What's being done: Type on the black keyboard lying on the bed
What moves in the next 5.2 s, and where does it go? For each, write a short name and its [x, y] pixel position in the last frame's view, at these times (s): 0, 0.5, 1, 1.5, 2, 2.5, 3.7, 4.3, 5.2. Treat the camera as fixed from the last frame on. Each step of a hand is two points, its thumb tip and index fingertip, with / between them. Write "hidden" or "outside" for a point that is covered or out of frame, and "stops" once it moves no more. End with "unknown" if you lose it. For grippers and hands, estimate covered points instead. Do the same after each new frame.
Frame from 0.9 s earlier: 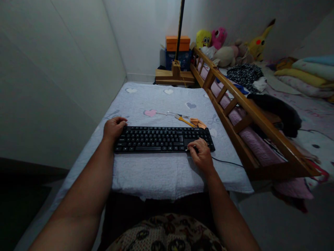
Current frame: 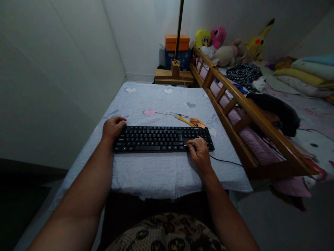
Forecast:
small white cotton swab: [187, 144] [189, 144] [187, 144] [191, 144] [191, 143] [191, 142] [191, 141] [194, 140] [195, 141]
right hand: [190, 144]/[187, 147] [192, 143]/[189, 146] [190, 144]/[187, 146] [194, 144]/[191, 146] [194, 142]/[190, 145] [193, 141]/[189, 144] [193, 141]/[189, 143] [197, 140]/[193, 142] [198, 141]/[195, 142]

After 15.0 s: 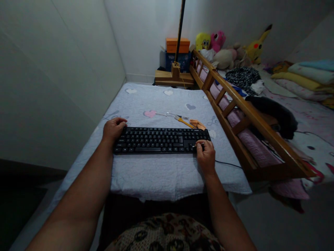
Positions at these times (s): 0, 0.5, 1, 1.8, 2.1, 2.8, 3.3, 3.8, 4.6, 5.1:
small white cotton swab: [196, 145] [194, 141] [194, 136] [196, 137] [197, 137] [196, 133] [196, 133] [197, 135] [196, 133] [197, 136]
right hand: [199, 144]/[196, 146] [196, 140]/[193, 142] [195, 135]/[193, 137] [198, 136]/[196, 138] [199, 135]/[196, 137] [198, 133]/[194, 134] [198, 132]/[194, 133] [199, 134]/[196, 136] [198, 133]/[195, 134] [200, 136]/[197, 138]

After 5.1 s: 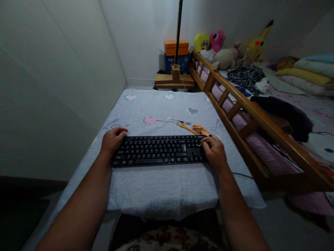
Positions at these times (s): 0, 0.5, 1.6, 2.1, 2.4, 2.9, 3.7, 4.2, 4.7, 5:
small white cotton swab: [201, 143] [199, 145] [194, 145] [193, 145] [192, 145] [189, 145] [189, 146] [189, 144] [189, 142] [188, 140]
right hand: [204, 142]/[201, 144] [203, 143]/[200, 145] [196, 144]/[193, 146] [195, 145]/[192, 146] [195, 145]/[191, 147] [191, 145]/[188, 147] [192, 145]/[188, 148] [191, 144]/[187, 146] [190, 141]/[187, 143] [190, 140]/[186, 142]

